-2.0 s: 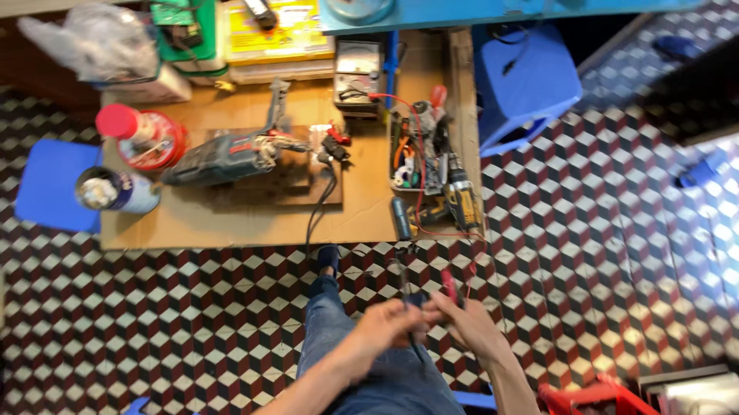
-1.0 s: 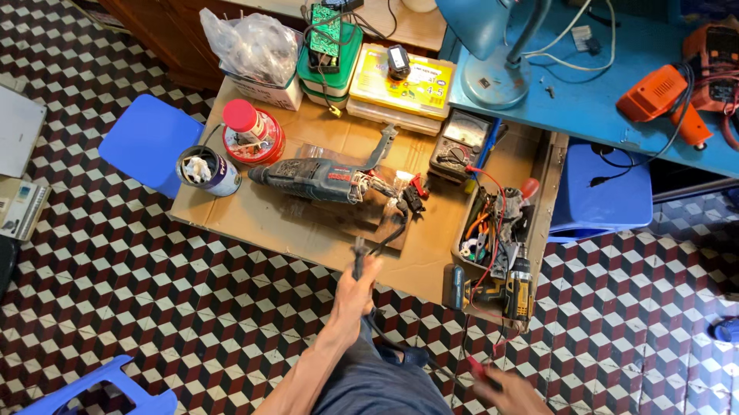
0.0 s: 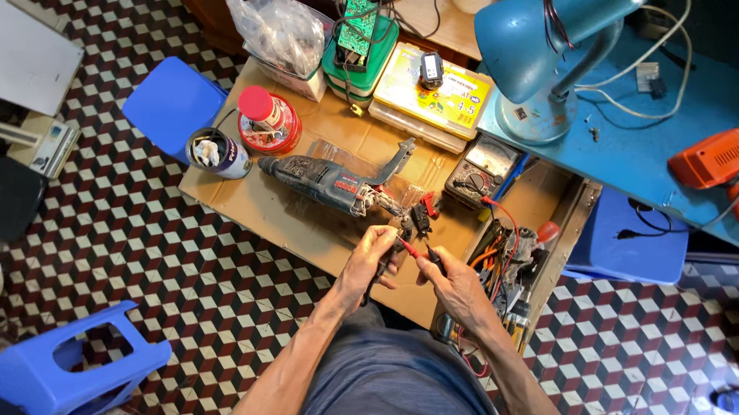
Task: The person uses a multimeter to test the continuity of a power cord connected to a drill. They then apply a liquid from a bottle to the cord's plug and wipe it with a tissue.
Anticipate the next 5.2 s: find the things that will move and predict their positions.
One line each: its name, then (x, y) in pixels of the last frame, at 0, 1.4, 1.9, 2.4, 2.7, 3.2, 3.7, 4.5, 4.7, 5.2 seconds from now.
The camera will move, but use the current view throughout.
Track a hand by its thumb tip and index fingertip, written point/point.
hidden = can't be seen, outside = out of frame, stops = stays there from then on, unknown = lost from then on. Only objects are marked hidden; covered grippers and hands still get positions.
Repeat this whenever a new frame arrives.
black power cord with plug: (385, 258) (362, 250) (364, 256) (364, 263) (365, 263) (356, 263) (358, 262) stops
red multimeter probe: (413, 252) (395, 261) (394, 266) (393, 273) (392, 277) (384, 279) stops
black multimeter probe: (435, 258) (413, 233) (407, 229) (394, 237) (423, 240) (413, 236) (433, 232) (425, 234) stops
left hand: (390, 236)/(397, 237) (370, 233)/(376, 231) (378, 236)/(383, 241) (377, 241)/(382, 247) (375, 244)/(380, 248) (371, 244)/(379, 250) (368, 243)/(375, 248) (372, 242)/(376, 249) stops
right hand: (421, 260)/(421, 270) (403, 220)/(398, 224) (387, 228)/(395, 233) (399, 230)/(392, 233) (424, 228)/(419, 219) (427, 235)/(434, 208) (409, 222)/(407, 218) (397, 224)/(398, 224) stops

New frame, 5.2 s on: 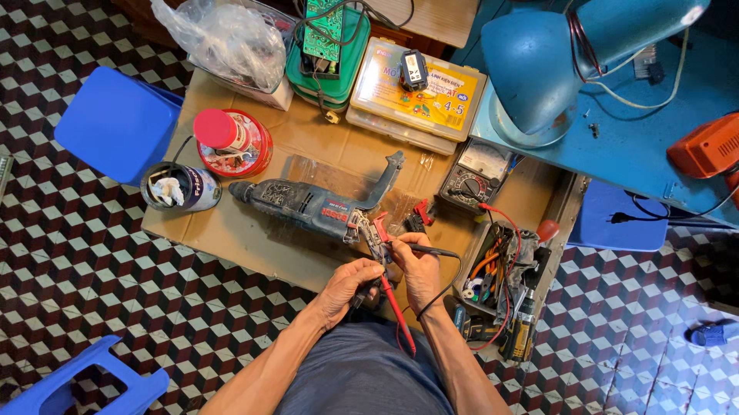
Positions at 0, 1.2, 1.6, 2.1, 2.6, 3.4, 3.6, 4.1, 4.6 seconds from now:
red multimeter probe: (394, 304) (396, 308) (398, 308) (396, 292) (402, 284) (394, 286) stops
black multimeter probe: (427, 250) (428, 251) (433, 255) (436, 299) (438, 301) (422, 304) (418, 303) (428, 293) (423, 265)
right hand: (397, 243)/(399, 241) (397, 245)/(399, 242) (402, 247)/(404, 245) (400, 287)/(404, 287) (405, 285)/(411, 285) (396, 288)/(404, 285) (394, 289)/(402, 286) (402, 279)/(406, 273) (389, 253)/(389, 248)

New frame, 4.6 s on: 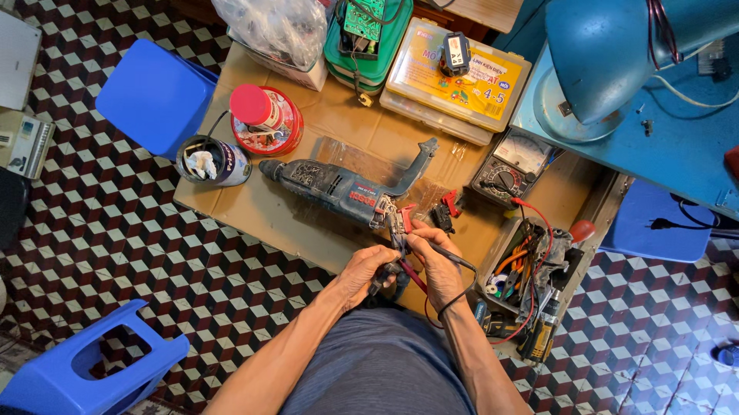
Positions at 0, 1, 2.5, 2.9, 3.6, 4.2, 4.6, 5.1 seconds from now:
red multimeter probe: (413, 276) (408, 267) (405, 266) (406, 263) (405, 261) (402, 266) (418, 292) (419, 281)
black multimeter probe: (447, 254) (435, 252) (435, 275) (432, 283) (431, 285) (431, 290) (464, 276) (467, 251)
right hand: (413, 238)/(412, 234) (403, 240)/(403, 238) (411, 261)/(416, 253) (415, 264)/(424, 250) (412, 265)/(413, 256) (409, 268)/(410, 260) (443, 256)/(443, 240) (440, 233)/(442, 224)

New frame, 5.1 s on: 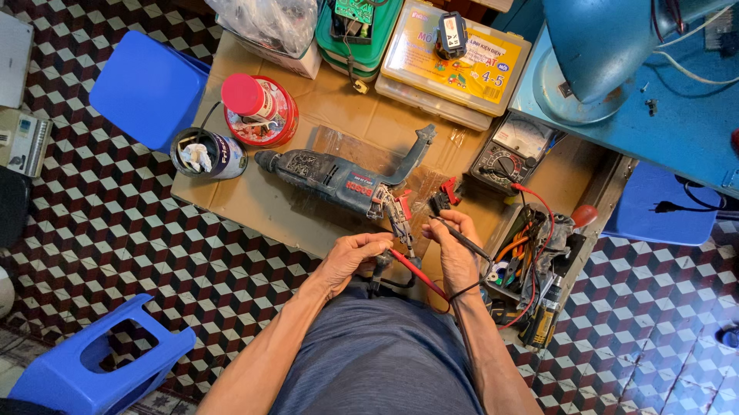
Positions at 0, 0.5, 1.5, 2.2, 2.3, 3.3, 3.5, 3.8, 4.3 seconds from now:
red multimeter probe: (416, 271) (413, 267) (410, 260) (409, 255) stops
black multimeter probe: (464, 240) (447, 243) (438, 243) stops
right hand: (436, 222)/(438, 213) (416, 228)/(416, 225) (407, 229)/(408, 228) stops

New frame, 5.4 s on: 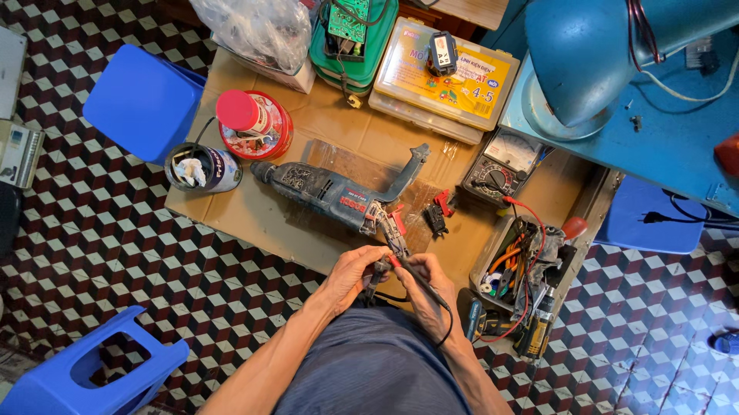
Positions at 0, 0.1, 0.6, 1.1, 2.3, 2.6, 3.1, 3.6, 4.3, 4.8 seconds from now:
black power cord with plug: (378, 271) (378, 274) (379, 279) (381, 287) (386, 271) (386, 269) (385, 272) (383, 272) (371, 273) (370, 285)
red multimeter probe: (396, 264) (403, 264) (399, 277) (403, 279) (414, 275) (415, 276) (413, 278) (411, 279) (398, 271) (389, 286)
black multimeter probe: (424, 284) (433, 288) (426, 299) (430, 300) (447, 250) (447, 250) (444, 253) (447, 256) (455, 278) (445, 254)
left hand: (381, 248)/(390, 252) (382, 248)/(389, 254) (384, 249)/(393, 264) (391, 267)/(398, 273) (395, 246)/(398, 252) (395, 245)/(398, 252) (395, 245)/(399, 252) (391, 246)/(396, 255) (377, 246)/(379, 253) (381, 248)/(377, 252)
right hand: (401, 270)/(407, 264) (408, 275)/(415, 269) (408, 286)/(415, 278) (408, 288)/(415, 280) (416, 234)/(418, 240) (414, 235)/(418, 241) (414, 234)/(418, 241) (419, 237)/(421, 241) (452, 257)/(455, 254) (432, 248)/(429, 246)

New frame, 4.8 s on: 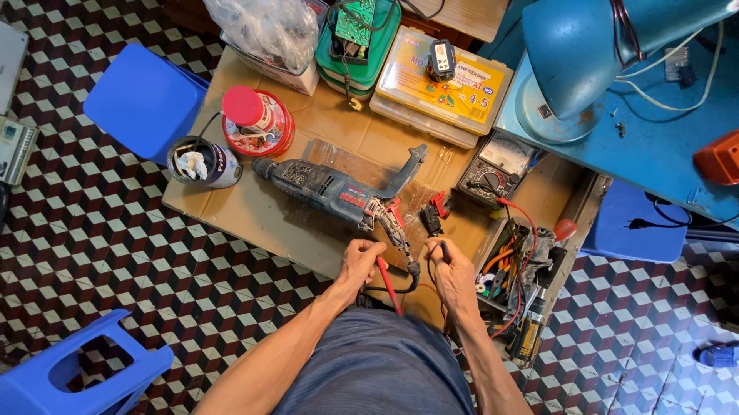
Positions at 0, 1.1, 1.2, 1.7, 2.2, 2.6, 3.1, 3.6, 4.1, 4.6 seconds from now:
black power cord with plug: (369, 282) (379, 273) (380, 273) (377, 269) (375, 270) (375, 269) (372, 269) (367, 275) (360, 278) (417, 287)
red multimeter probe: (388, 284) (390, 278) (391, 278) (385, 275) (384, 278) (384, 280) (379, 280) (374, 282) (368, 286) (434, 285)
black multimeter probe: (445, 250) (397, 237) (396, 237) (395, 237) (394, 238) (394, 238) (395, 236) (399, 233) (421, 274) (443, 309)
left hand: (381, 245)/(376, 250) (385, 223)/(392, 230) (385, 221)/(391, 234) (382, 218)/(385, 235) (382, 219)/(385, 235) (379, 216)/(381, 234) (377, 216)/(380, 234) (379, 232)/(384, 233) (358, 228)/(371, 238) (406, 245)/(423, 253)
right hand: (432, 244)/(428, 243) (398, 246)/(409, 215) (398, 245)/(409, 216) (396, 245)/(407, 215) (396, 245)/(406, 215) (395, 244)/(407, 213) (392, 245)/(406, 212) (395, 241)/(403, 217) (403, 273)/(409, 260) (428, 312)/(425, 301)

